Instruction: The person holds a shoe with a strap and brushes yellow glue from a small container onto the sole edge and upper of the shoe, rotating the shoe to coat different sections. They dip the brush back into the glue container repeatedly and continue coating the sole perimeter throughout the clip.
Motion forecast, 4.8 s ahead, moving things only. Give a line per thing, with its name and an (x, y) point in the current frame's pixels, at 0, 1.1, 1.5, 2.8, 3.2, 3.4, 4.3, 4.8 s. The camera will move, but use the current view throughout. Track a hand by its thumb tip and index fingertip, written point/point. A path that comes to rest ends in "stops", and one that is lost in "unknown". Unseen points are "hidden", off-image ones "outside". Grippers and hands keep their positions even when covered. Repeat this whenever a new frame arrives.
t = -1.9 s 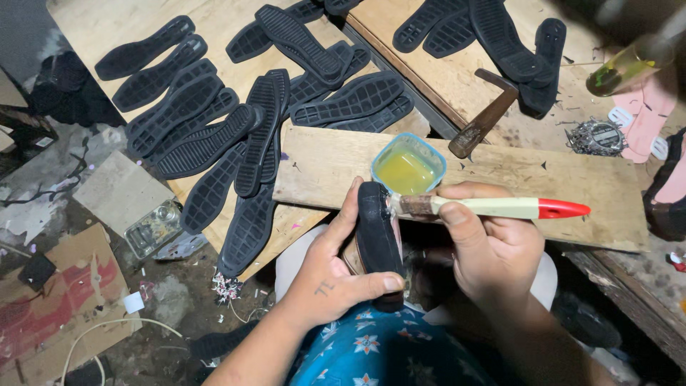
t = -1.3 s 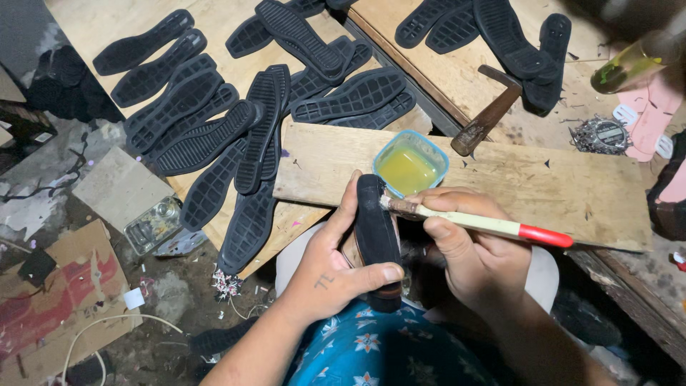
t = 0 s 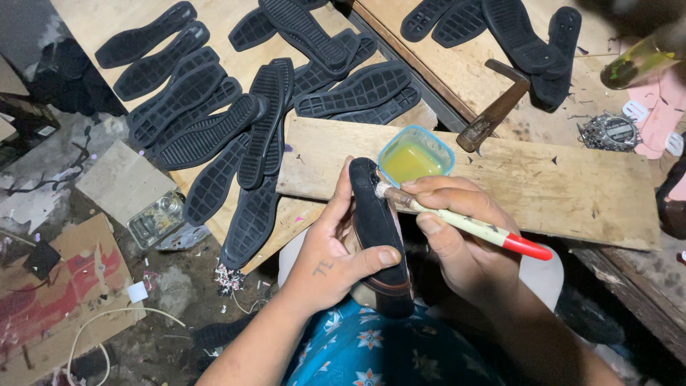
black shoe with brown strap and pink bottom: (379, 236) (378, 230) (380, 232) (379, 230) (380, 230) (379, 231) (345, 253) (344, 246)
cream glue brush with red tip: (463, 222) (462, 229) (465, 217) (461, 225) (461, 229) (461, 232) (437, 149) (478, 168)
left hand: (394, 257)/(353, 163) (383, 241)/(350, 154) (388, 245)/(353, 158) (377, 238)/(350, 154) (372, 234)/(350, 155) (368, 232)/(349, 155) (284, 219)/(343, 196) (308, 231)/(336, 185)
right hand: (426, 219)/(426, 200) (429, 227)/(425, 212) (430, 214)/(431, 194) (429, 226)/(421, 208) (429, 230)/(422, 214) (429, 232)/(422, 217) (424, 162)/(429, 151) (454, 177)/(452, 174)

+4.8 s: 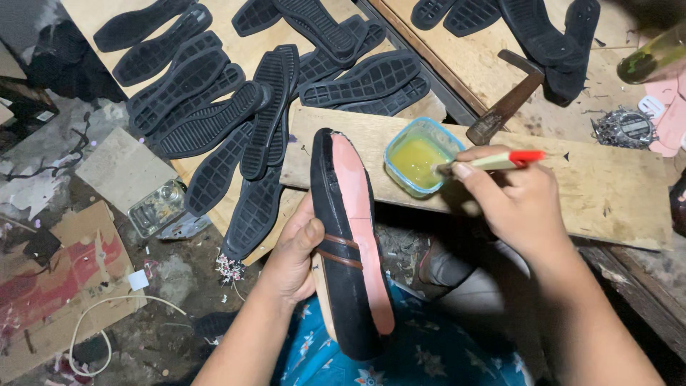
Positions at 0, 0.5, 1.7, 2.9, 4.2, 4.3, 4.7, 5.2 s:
black shoe with brown strap and pink bottom: (349, 241) (385, 243) (385, 242) (386, 239) (387, 241) (385, 241) (383, 239) (379, 235)
cream glue brush with red tip: (489, 163) (502, 167) (476, 178) (468, 201) (471, 219) (471, 221) (471, 232) (473, 245)
left hand: (314, 225)/(342, 178) (377, 238)/(379, 166) (384, 243)/(374, 168) (374, 218)/(372, 162) (372, 220)/(377, 164) (371, 220)/(376, 164) (366, 215)/(372, 164) (360, 211)/(369, 160)
right hand: (464, 172)/(461, 169) (473, 174)/(462, 159) (441, 181)/(439, 164) (433, 204)/(430, 187) (436, 217)/(436, 203) (437, 220)/(435, 205) (438, 234)/(433, 220) (438, 246)/(432, 234)

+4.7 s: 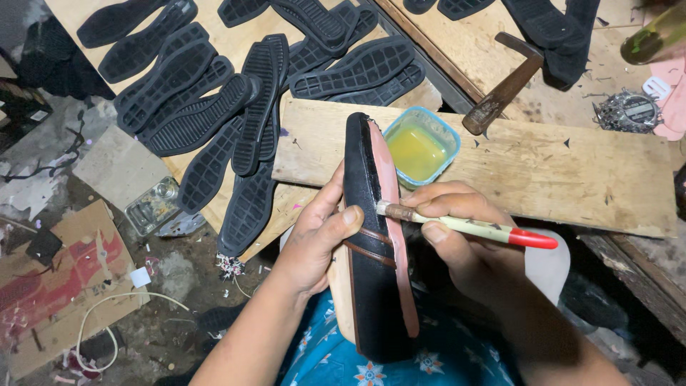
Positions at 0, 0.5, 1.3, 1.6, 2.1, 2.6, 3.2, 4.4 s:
black shoe with brown strap and pink bottom: (376, 234) (372, 231) (371, 230) (365, 229) (322, 212) (357, 219) (359, 219) (358, 213)
cream glue brush with red tip: (466, 225) (468, 239) (466, 250) (479, 180) (463, 130) (463, 200) (454, 226) (445, 246)
left hand: (357, 210)/(365, 157) (351, 207)/(362, 153) (350, 203)/(360, 155) (329, 212)/(351, 160) (270, 209)/(329, 194) (321, 218)/(349, 179) (329, 220)/(352, 176) (327, 199)/(346, 175)
right hand: (433, 228)/(427, 214) (433, 241)/(426, 229) (428, 246)/(429, 233) (443, 181)/(445, 172) (437, 145)/(444, 129) (436, 217)/(429, 202) (411, 231)/(417, 214) (400, 247)/(409, 226)

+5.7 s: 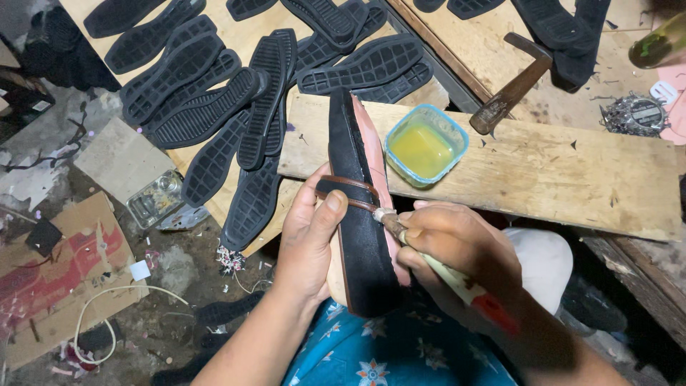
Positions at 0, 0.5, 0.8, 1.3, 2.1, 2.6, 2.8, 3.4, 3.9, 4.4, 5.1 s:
black shoe with brown strap and pink bottom: (362, 204) (359, 193) (359, 192) (354, 190) (330, 190) (318, 192) (315, 190) (302, 177) (322, 164) (356, 157) (355, 160)
cream glue brush with red tip: (448, 273) (473, 260) (455, 266) (453, 275) (511, 199) (445, 127) (438, 131) (509, 157) (476, 172) (465, 263) (468, 239)
left hand: (339, 196)/(343, 161) (336, 196)/(335, 153) (336, 195)/(334, 152) (331, 191)/(332, 151) (288, 179)/(331, 169) (286, 197)/(317, 182) (256, 201)/(300, 180) (295, 228)/(251, 179) (337, 233)/(284, 188) (371, 237)/(330, 199) (372, 238)/(337, 203)
right hand: (402, 256)/(413, 237) (423, 253)/(431, 233) (412, 258)/(419, 232) (408, 267)/(415, 249) (462, 195)/(470, 184) (428, 142)/(437, 130) (424, 144)/(434, 131) (473, 167)/(475, 161) (458, 171)/(451, 167) (417, 243)/(419, 222) (422, 234)/(425, 212)

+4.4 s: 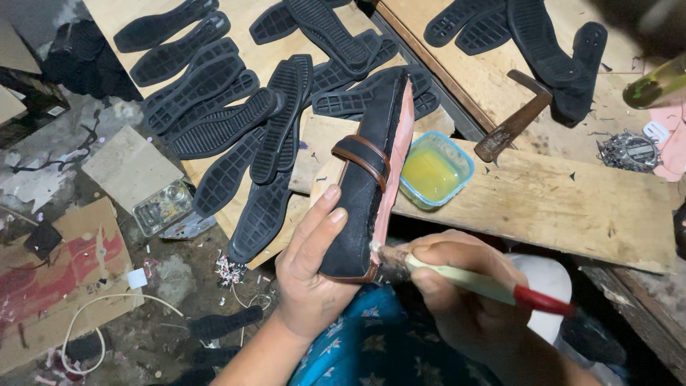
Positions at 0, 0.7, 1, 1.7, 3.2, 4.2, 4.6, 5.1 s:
black shoe with brown strap and pink bottom: (369, 177) (368, 179) (366, 179) (358, 191) (330, 228) (335, 269) (339, 265) (344, 261)
cream glue brush with red tip: (472, 282) (474, 259) (470, 275) (461, 284) (437, 314) (437, 328) (448, 311) (440, 306)
left hand: (379, 254)/(343, 215) (380, 255)/(350, 219) (381, 254)/(349, 215) (376, 254)/(335, 208) (349, 285)/(300, 226) (351, 324)/(325, 238) (360, 316)/(338, 236) (360, 306)/(341, 229)
right hand: (426, 261)/(427, 241) (430, 253)/(433, 232) (424, 267)/(428, 245) (412, 277)/(426, 250) (382, 306)/(388, 274) (381, 319)/(383, 293) (399, 304)/(399, 279) (389, 298)/(392, 276)

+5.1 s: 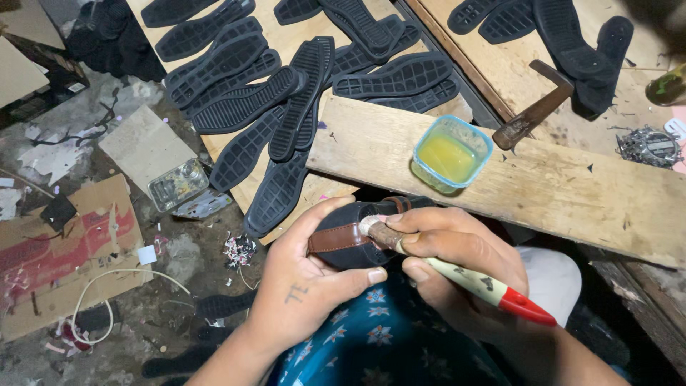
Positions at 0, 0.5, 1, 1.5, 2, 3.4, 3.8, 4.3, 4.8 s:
black shoe with brown strap and pink bottom: (362, 232) (361, 228) (362, 227) (359, 226) (356, 224) (352, 212) (321, 206) (346, 208) (372, 223)
cream glue brush with red tip: (459, 273) (456, 262) (460, 270) (453, 266) (451, 267) (577, 182) (546, 168) (541, 181) (507, 205)
left hand: (377, 275)/(360, 202) (378, 268)/(368, 201) (379, 264)/(373, 205) (380, 262)/(376, 206) (377, 257)/(369, 208) (268, 194)/(319, 182) (265, 159)/(310, 151) (309, 162)/(365, 160) (354, 215)/(361, 167)
right hand: (407, 265)/(412, 243) (412, 256)/(416, 238) (415, 258)/(418, 244) (410, 258)/(411, 241) (411, 258)/(411, 245) (565, 179)/(554, 172) (532, 162)/(518, 153) (520, 180)/(517, 164) (481, 199)/(490, 184)

